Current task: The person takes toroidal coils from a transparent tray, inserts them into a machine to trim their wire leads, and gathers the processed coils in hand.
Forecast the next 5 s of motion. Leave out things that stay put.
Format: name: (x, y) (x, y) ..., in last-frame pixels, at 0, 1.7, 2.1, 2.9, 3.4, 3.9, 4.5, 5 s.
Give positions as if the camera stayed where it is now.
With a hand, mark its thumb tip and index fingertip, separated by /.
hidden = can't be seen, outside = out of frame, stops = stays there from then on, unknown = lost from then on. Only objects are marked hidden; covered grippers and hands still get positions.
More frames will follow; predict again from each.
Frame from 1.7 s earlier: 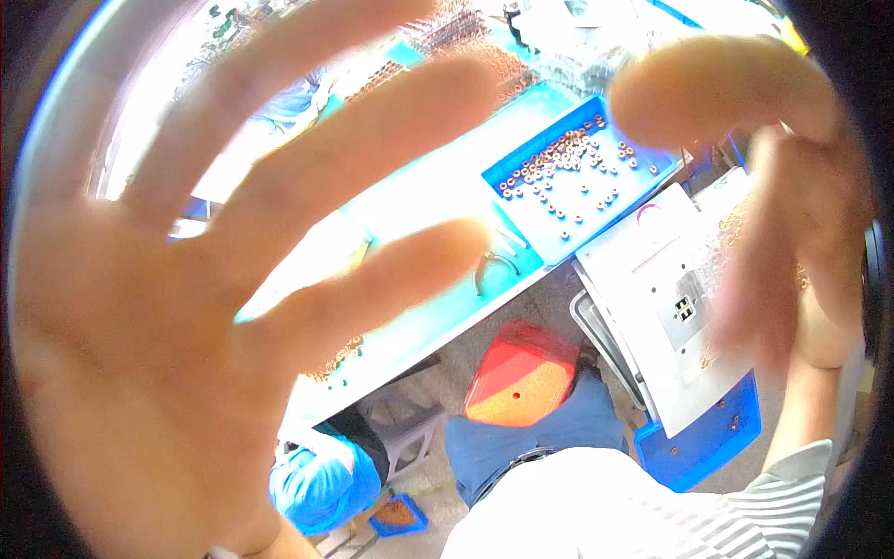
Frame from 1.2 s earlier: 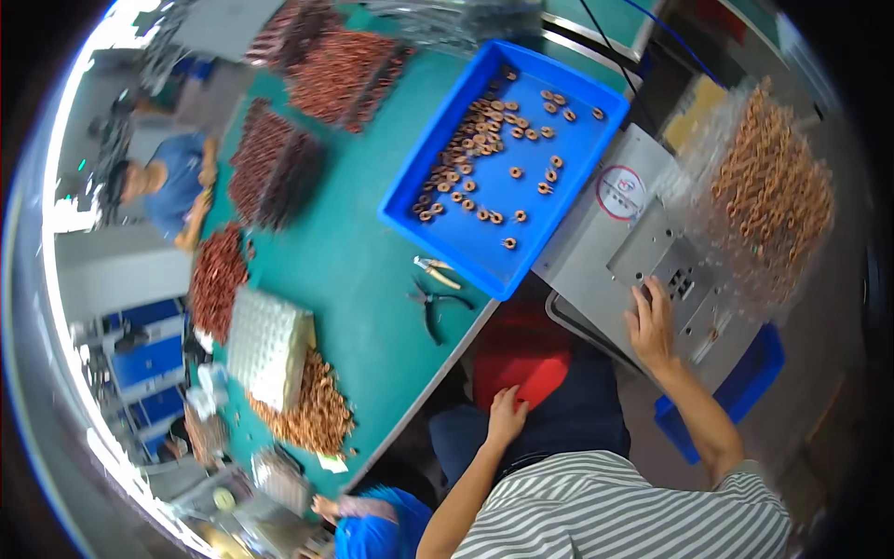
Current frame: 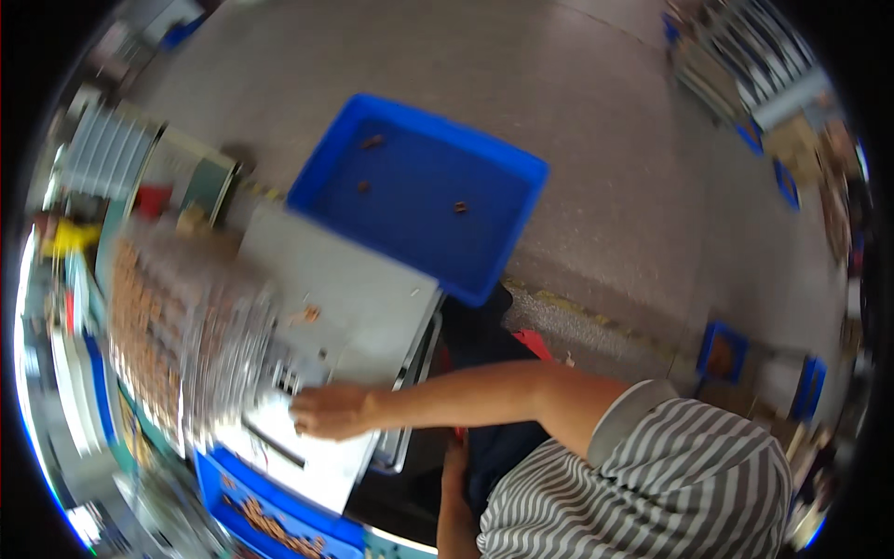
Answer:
red plastic stool: (506, 377) (447, 405) (457, 394) (451, 388) stops
copper toroidal coil: (310, 313) (310, 313) (307, 326) (365, 438) (397, 451) (397, 460) (260, 396) (260, 391)
left hand: (467, 429)/(451, 423) (459, 423)/(453, 426) (471, 415)/(453, 412) (356, 472)/(354, 453) (391, 466)/(392, 458) (388, 467)/(392, 461) (407, 473)/(404, 461) (414, 474)/(408, 463)
right hand: (310, 428)/(312, 423) (307, 444)/(301, 437) (310, 330)/(301, 316) (374, 442)/(361, 435) (401, 454)/(393, 446) (401, 459)/(395, 452) (267, 397)/(256, 392) (266, 392)/(257, 389)

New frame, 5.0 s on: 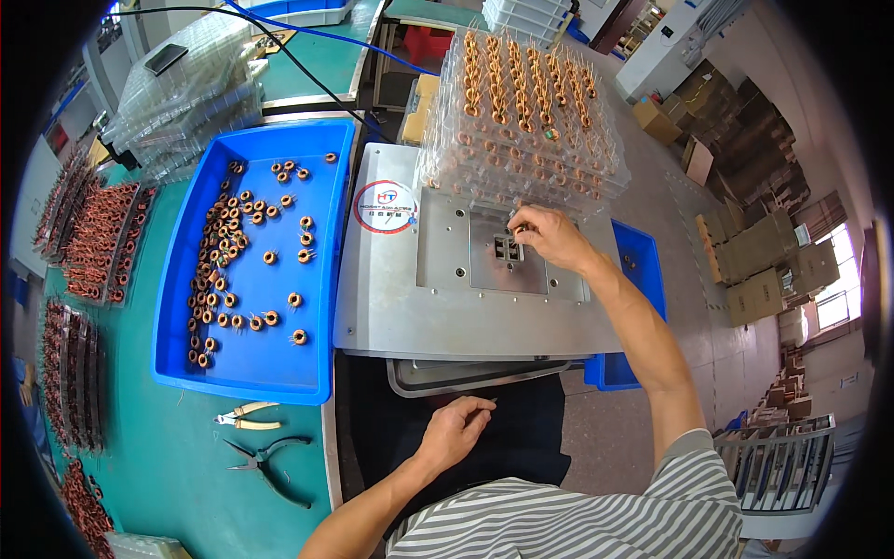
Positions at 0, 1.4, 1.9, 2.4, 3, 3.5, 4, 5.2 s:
copper toroidal coil: (521, 231) (496, 245) (497, 241) (463, 207) hidden hidden hidden hidden
copper toroidal coil: hidden hidden hidden (558, 137) (517, 239) (508, 233) (486, 243) (488, 227)
left hand: (488, 415)/(491, 404) (491, 218)/(493, 211) (502, 242)/(501, 235) (474, 199)/(475, 199) (454, 183)/(463, 195) (459, 187)/(467, 200) (462, 191)/(470, 204) (493, 223)/(487, 218)
right hand: (519, 238)/(516, 227) (501, 250)/(502, 243) (561, 151)/(566, 137) (556, 138)/(558, 138) (514, 246)/(514, 232) (505, 237)/(506, 228) (492, 246)/(490, 238) (530, 98)/(537, 101)

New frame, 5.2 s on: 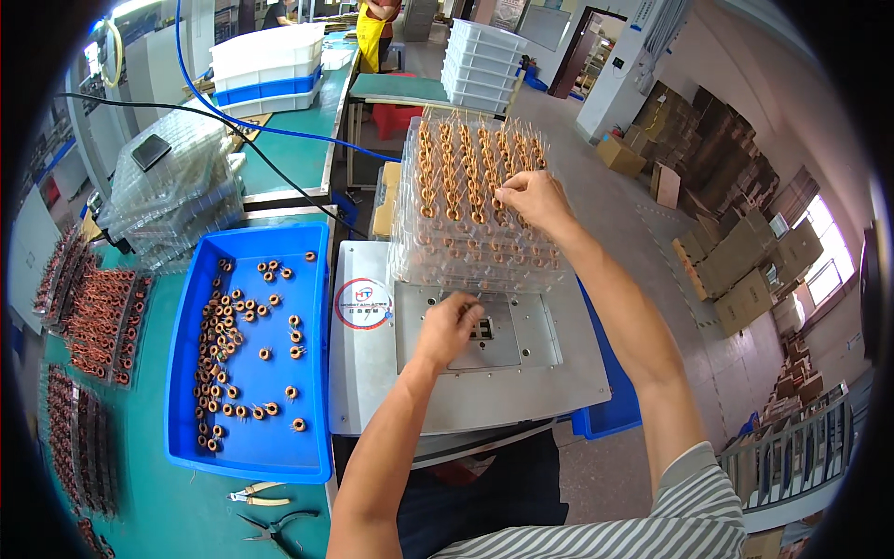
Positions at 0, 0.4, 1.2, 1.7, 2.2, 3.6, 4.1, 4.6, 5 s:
copper toroidal coil: (499, 200) (516, 203) (493, 315) (468, 326) (473, 329) hidden hidden hidden hidden
copper toroidal coil: hidden hidden hidden hidden hidden (516, 290) (489, 319) stops
left hand: (479, 312)/(473, 307) (449, 289)/(448, 285) (461, 303)/(462, 292) (459, 304)/(461, 295) (460, 294)/(456, 300) (436, 285)/(443, 296) unknown
right hand: (500, 193)/(506, 192) (514, 196)/(515, 199) (492, 321)/(491, 310) (475, 330)/(472, 323) (475, 331)/(471, 327) (516, 293)/(518, 283) (487, 324)/(488, 311) (484, 318)/(482, 309) (487, 316)/(486, 307)

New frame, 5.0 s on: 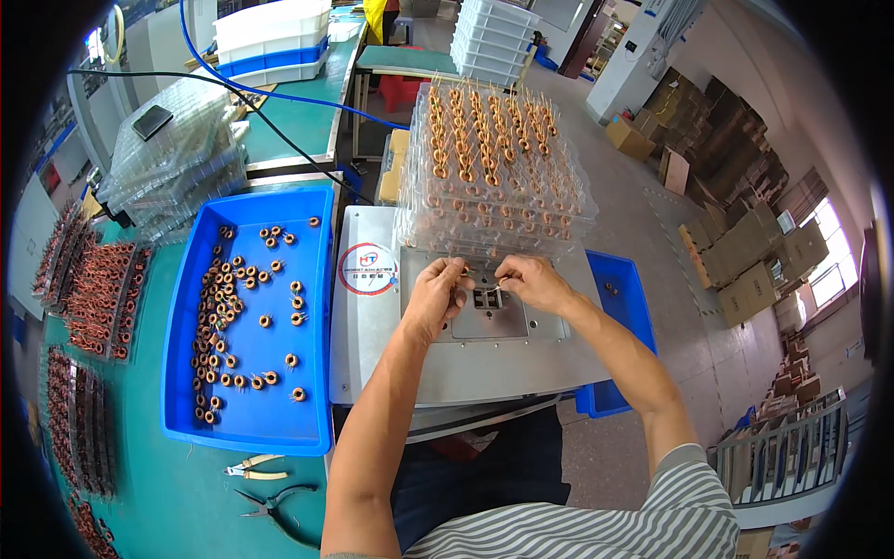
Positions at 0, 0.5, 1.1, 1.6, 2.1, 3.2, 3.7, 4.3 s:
copper toroidal coil: (506, 281) (504, 280) (497, 281) (492, 289) (480, 298) (496, 286) hidden hidden
copper toroidal coil: hidden hidden hidden hidden hidden (549, 139) (574, 219) (517, 291)
left hand: (460, 258)/(466, 268) (460, 259)/(466, 268) (460, 260)/(465, 269) (460, 261)/(465, 270) (454, 255)/(461, 268) (494, 285)/(491, 280) (456, 249)/(463, 260) (459, 251)/(463, 262)
right hand: (502, 283)/(501, 274) (501, 283)/(499, 275) (498, 284)/(496, 275) (493, 291)/(490, 284) (485, 299)/(482, 293) (546, 139)/(550, 137) (567, 222)/(566, 216) (514, 293)/(514, 284)

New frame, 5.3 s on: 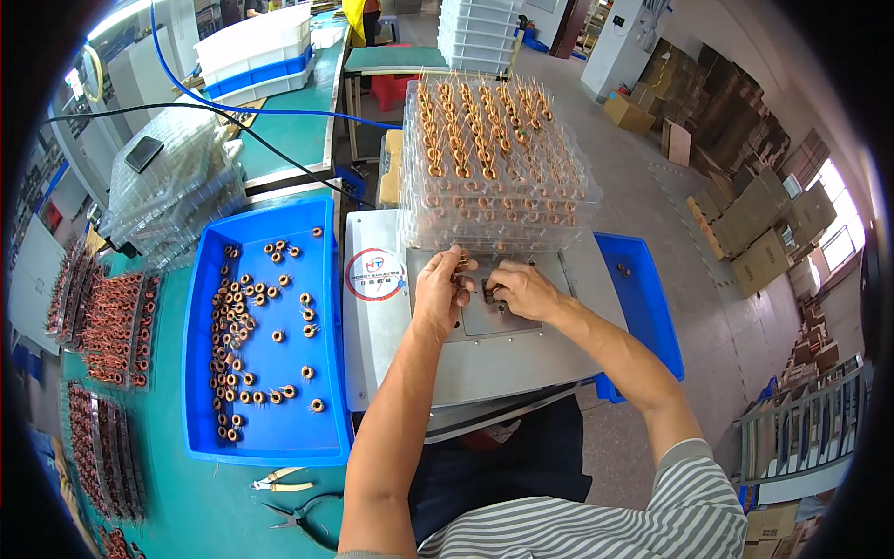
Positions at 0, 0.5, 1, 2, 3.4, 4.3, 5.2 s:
copper toroidal coil: hidden hidden (561, 110) (527, 268) (491, 289) (493, 290) (496, 279)
left hand: (455, 247)/(465, 253) (475, 263)/(478, 264) (504, 291)/(501, 283) (446, 240)/(458, 243) (454, 245)/(461, 248) (476, 253)/(475, 262) (497, 267)/(495, 264)
right hand: (495, 295)/(494, 287) (517, 272)/(516, 266) (557, 109)/(564, 108) (523, 276)/(524, 264) (497, 288)/(493, 282) (500, 286)/(497, 279) (534, 103)/(542, 105)

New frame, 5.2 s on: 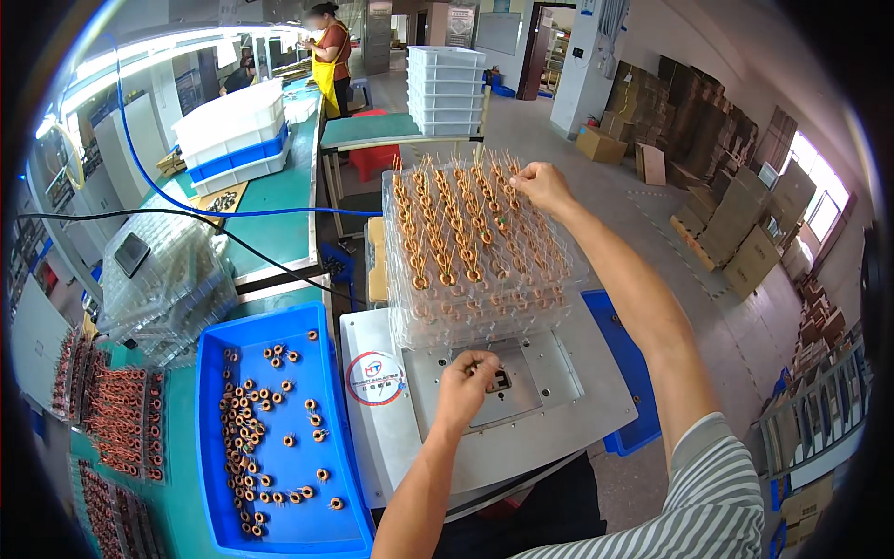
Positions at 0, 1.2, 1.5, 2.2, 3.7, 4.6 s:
copper toroidal coil: hidden (446, 370) (449, 369) (450, 370) (451, 373) (467, 382)
copper toroidal coil: (515, 180) (523, 363) (510, 368) (503, 368) (498, 376) (493, 387)
left hand: (492, 364)/(489, 360) (437, 349)/(450, 349) (439, 347)/(451, 348) (442, 347)/(453, 349) (443, 348)/(455, 349) (469, 355)/(469, 364)
right hand: (509, 182)/(517, 182) (520, 369)/(519, 357) (509, 373)/(509, 364) (507, 372)/(504, 368) (498, 379)/(494, 373) (500, 383)/(497, 376)

